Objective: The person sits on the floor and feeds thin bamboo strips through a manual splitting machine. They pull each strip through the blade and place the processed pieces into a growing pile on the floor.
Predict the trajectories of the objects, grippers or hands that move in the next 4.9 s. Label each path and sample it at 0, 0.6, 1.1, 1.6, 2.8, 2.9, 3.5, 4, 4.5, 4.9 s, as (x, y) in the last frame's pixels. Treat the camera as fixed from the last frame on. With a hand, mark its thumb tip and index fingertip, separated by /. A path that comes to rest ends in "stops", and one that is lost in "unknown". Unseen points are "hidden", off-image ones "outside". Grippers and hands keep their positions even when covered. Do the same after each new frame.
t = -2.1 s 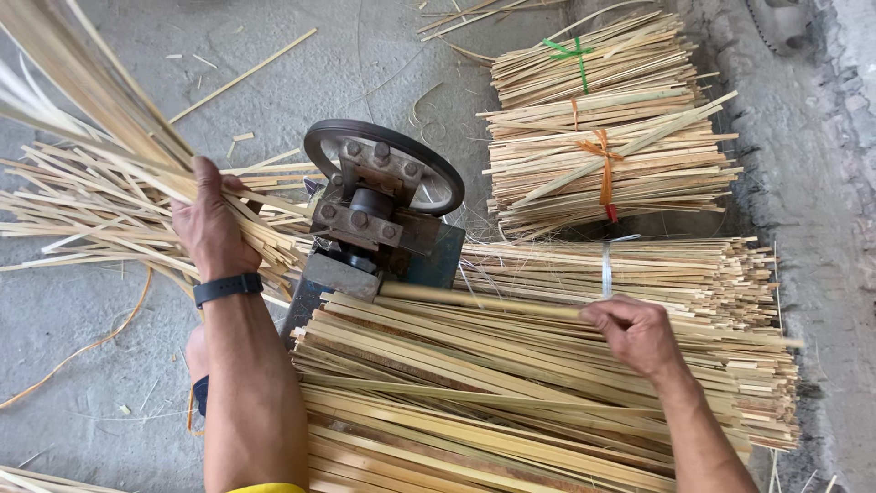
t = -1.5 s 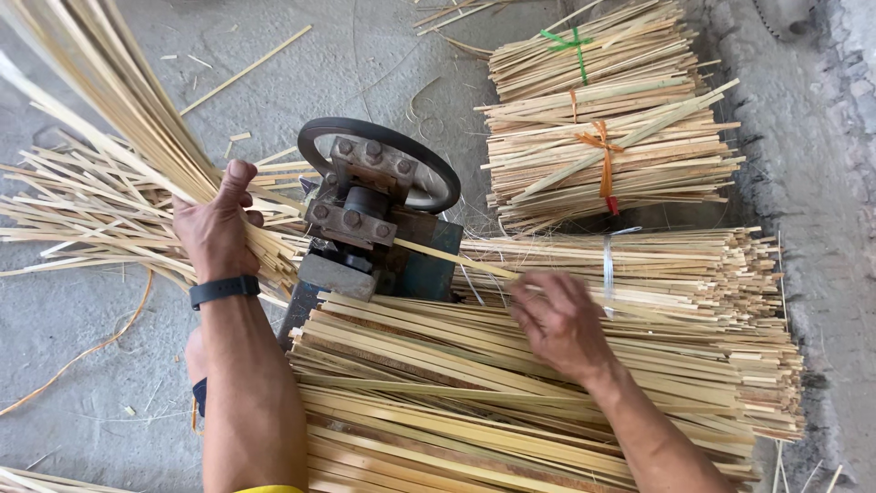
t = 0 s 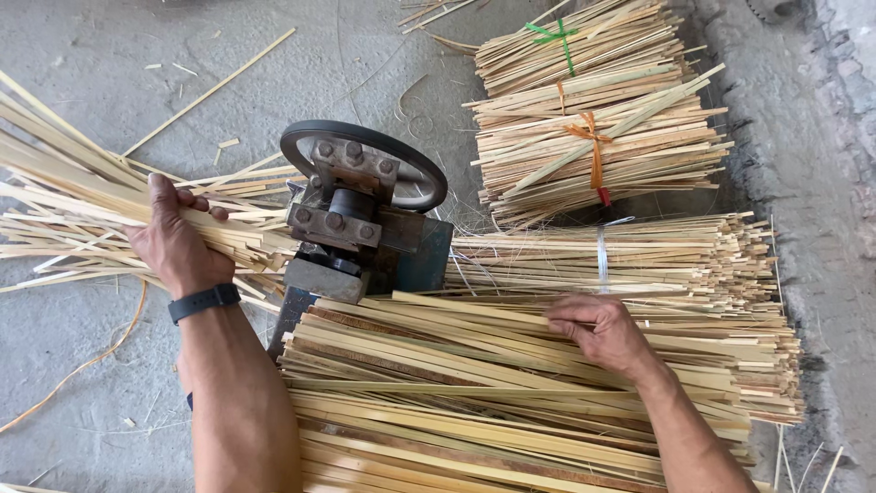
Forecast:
bunch of split bamboo strips: (116, 194) (134, 160) (162, 160) (148, 189) (133, 201) (140, 195) (153, 169) (142, 168) (141, 175) (147, 158)
thin bamboo strip: (575, 323) (514, 269) (226, 183) hidden hidden hidden hidden hidden hidden hidden
thin bamboo strip: hidden hidden hidden hidden (601, 286) (574, 282) (237, 196) hidden hidden hidden
brown bamboo strip: hidden hidden hidden hidden hidden hidden hidden (589, 287) (451, 258) (214, 185)
left hand: (154, 175)/(158, 188) (221, 173)/(198, 183) (223, 173)/(219, 177) (175, 172)/(183, 193) (162, 169)/(174, 190) (164, 169)/(171, 185) (221, 174)/(214, 177) (177, 172)/(186, 187) (209, 174)/(173, 179) (223, 172)/(203, 168)
right hand: (552, 327)/(546, 323) (490, 280)/(484, 270) (512, 331)/(513, 327) (479, 274)/(476, 267) (542, 270)/(545, 273) (518, 268)/(522, 270) (482, 296)/(484, 299) (541, 286)/(538, 284) (467, 296)/(465, 288) (483, 308)/(482, 306)

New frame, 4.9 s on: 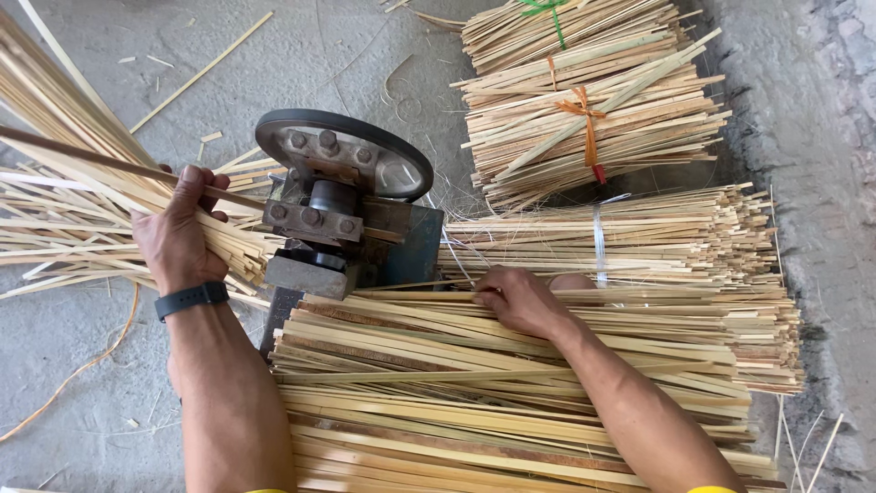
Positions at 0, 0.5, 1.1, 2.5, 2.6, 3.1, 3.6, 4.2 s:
bunch of split bamboo strips: (109, 157) (105, 169) (98, 182) (102, 162) (107, 159) (107, 149) (106, 190) (119, 172)
brown bamboo strip: (185, 182) (83, 155) hidden hidden hidden hidden hidden hidden
thin bamboo strip: (547, 293) (571, 277) (432, 240) hidden hidden hidden hidden hidden
thin bamboo strip: hidden hidden hidden (418, 236) (370, 225) (108, 159) hidden hidden
thin bamboo strip: hidden hidden hidden hidden hidden (553, 253) (458, 251) (145, 173)
left hand: (193, 168)/(173, 165) (158, 163)/(159, 168) (169, 167)/(137, 173) (195, 176)/(185, 178) (201, 172)/(196, 176) (182, 165)/(184, 174) (160, 170)/(136, 174) (186, 166)/(188, 172)
right hand: (476, 296)/(476, 294) (527, 281)/(522, 273) (480, 250)/(474, 244) (497, 228)/(485, 238) (527, 206)/(505, 224) (519, 255)/(515, 248) (461, 273)/(457, 251) (493, 382)/(494, 378)

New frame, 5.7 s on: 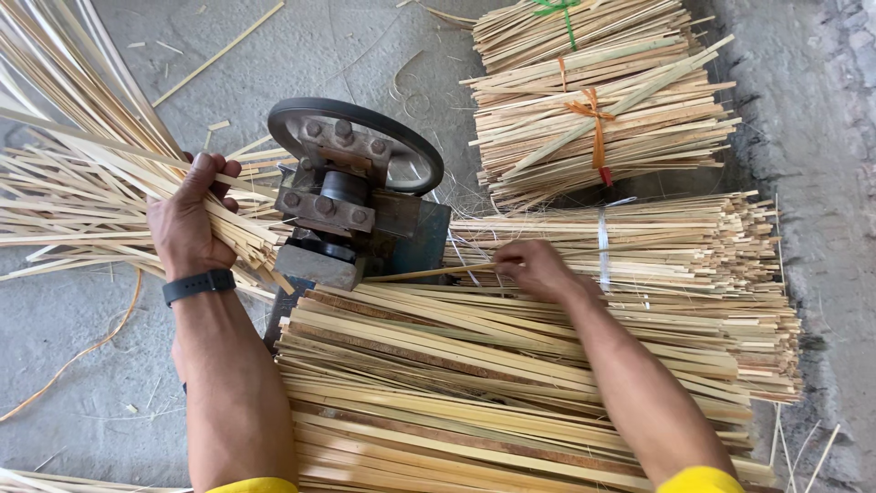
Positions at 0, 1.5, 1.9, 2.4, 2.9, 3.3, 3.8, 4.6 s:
bunch of split bamboo strips: (130, 144) (148, 138) outside outside outside stops
large stack of unsplit bamboo strips: (495, 390) (495, 390) (495, 390) (495, 390) (495, 390) (450, 399) (452, 416) (443, 416)
left hand: (204, 155)/(192, 153) (186, 151)/(183, 157) outside outside (72, 437)/outside (286, 410)/(218, 360) (280, 472)/(249, 418) (274, 453)/(242, 409)
right hand: (495, 271)/(492, 267) (468, 300)/(471, 302) (467, 298)/(472, 297) (469, 300)/(472, 294) (472, 300)/(476, 290) (463, 305)/(476, 296) (472, 321)/(489, 322) (469, 323)/(476, 309)

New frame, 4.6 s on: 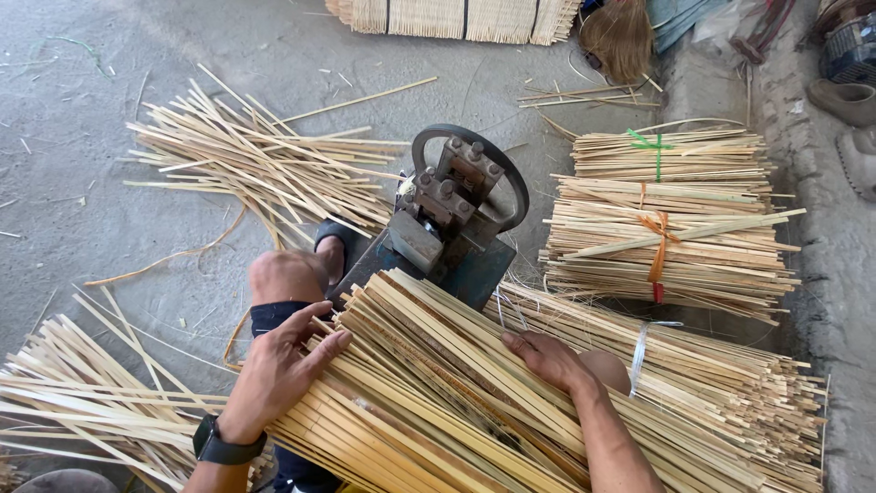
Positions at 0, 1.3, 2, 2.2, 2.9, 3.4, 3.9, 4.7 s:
bunch of split bamboo strips: hidden hidden hidden hidden (332, 119) (365, 113) (346, 126) (340, 128)
large stack of unsplit bamboo strips: (458, 404) (510, 385) stops
thin bamboo strip: hidden (598, 302) (450, 211) (387, 149) hidden hidden hidden hidden
thin bamboo strip: hidden hidden hidden hidden (630, 347) (531, 274) (379, 137) hidden
left hand: (344, 341)/(328, 307) (385, 188)/(337, 155) (369, 140)/(334, 133) (385, 141)/(387, 134) (349, 128)/(353, 138) (394, 135)/(395, 144) (381, 126)/(381, 134) (381, 129)/(375, 139)
right hand: (506, 338)/(511, 340) (579, 307)/(578, 303) (536, 308)/(537, 292) (535, 317)/(532, 315) (590, 337)/(589, 335) (569, 291)/(564, 297) (534, 313)/(536, 312) (624, 323)/(623, 325)

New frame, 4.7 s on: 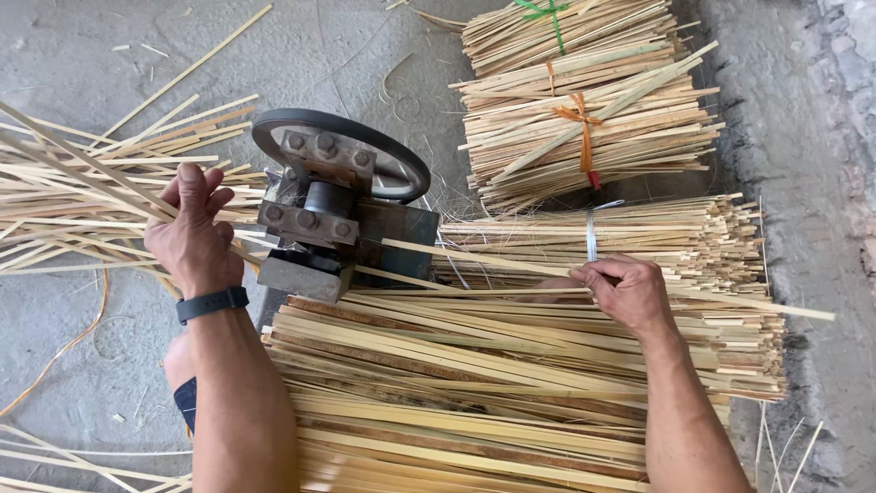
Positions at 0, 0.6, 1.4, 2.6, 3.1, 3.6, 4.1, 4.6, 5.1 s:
bunch of split bamboo strips: (123, 189) (138, 175) (118, 199) (109, 174) (116, 166) (101, 197) (123, 168) (95, 207) (122, 170)
thin bamboo strip: (602, 279) (289, 207) hidden hidden hidden hidden hidden hidden hidden
thin bamboo strip: hidden hidden hidden (474, 261) (123, 170) hidden hidden hidden hidden
thin bamboo strip: hidden hidden hidden hidden (569, 305) (499, 266) (193, 185) hidden hidden
thin bamboo strip: hidden hidden hidden hidden hidden hidden hidden (571, 279) (258, 201)
left hand: (185, 166)/(191, 174) (186, 169)/(207, 175) (157, 172)/(178, 184) (176, 168)/(191, 179) (180, 168)/(194, 179) (124, 183)/(156, 194) (180, 168)/(194, 181) (105, 191)/(142, 190) (184, 168)/(198, 181)
right hand: (575, 270)/(575, 270) (480, 298)/(479, 289) (481, 278)/(469, 269) (457, 292)/(457, 287) (513, 306)/(511, 304) (475, 276)/(473, 270) (487, 317)/(487, 317) (515, 274)/(513, 273) (473, 302)/(472, 298)

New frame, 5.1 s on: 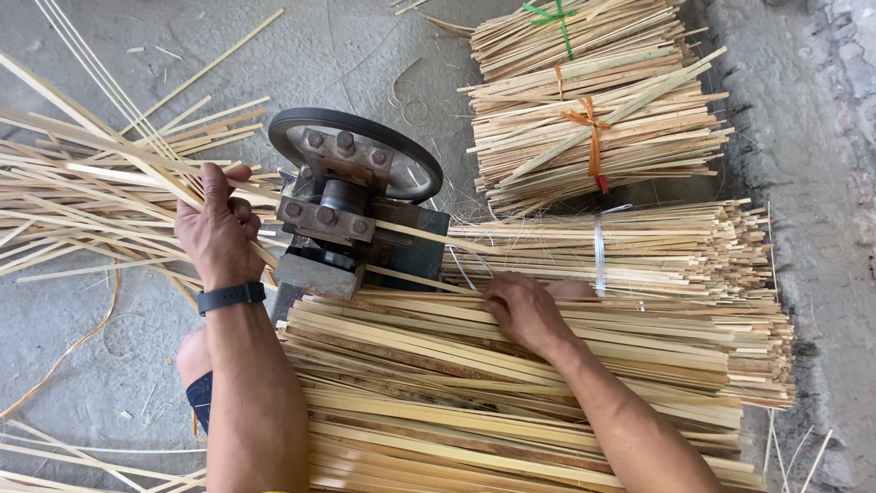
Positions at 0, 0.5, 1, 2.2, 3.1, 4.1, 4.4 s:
bunch of split bamboo strips: (144, 164) (120, 189) (147, 161) (146, 152) (108, 189) (104, 186) (109, 172)
thin bamboo strip: hidden (611, 280) (354, 218) hidden hidden hidden hidden
brown bamboo strip: hidden hidden hidden hidden (575, 283) (104, 176) hidden
thin bamboo strip: hidden hidden hidden hidden hidden (612, 288) (503, 264)
left hand: (204, 163)/(216, 176) (141, 182)/(172, 181) (202, 161)/(215, 177) (206, 161)/(216, 177) (126, 184)/(157, 187) (136, 182)/(171, 185) (158, 169)/(171, 185)
right hand: (483, 301)/(482, 298) (545, 274)/(539, 269) (481, 304)/(478, 302) (470, 310)/(467, 299) (513, 268)/(511, 267) (568, 282)/(561, 274) (494, 279)/(486, 269)

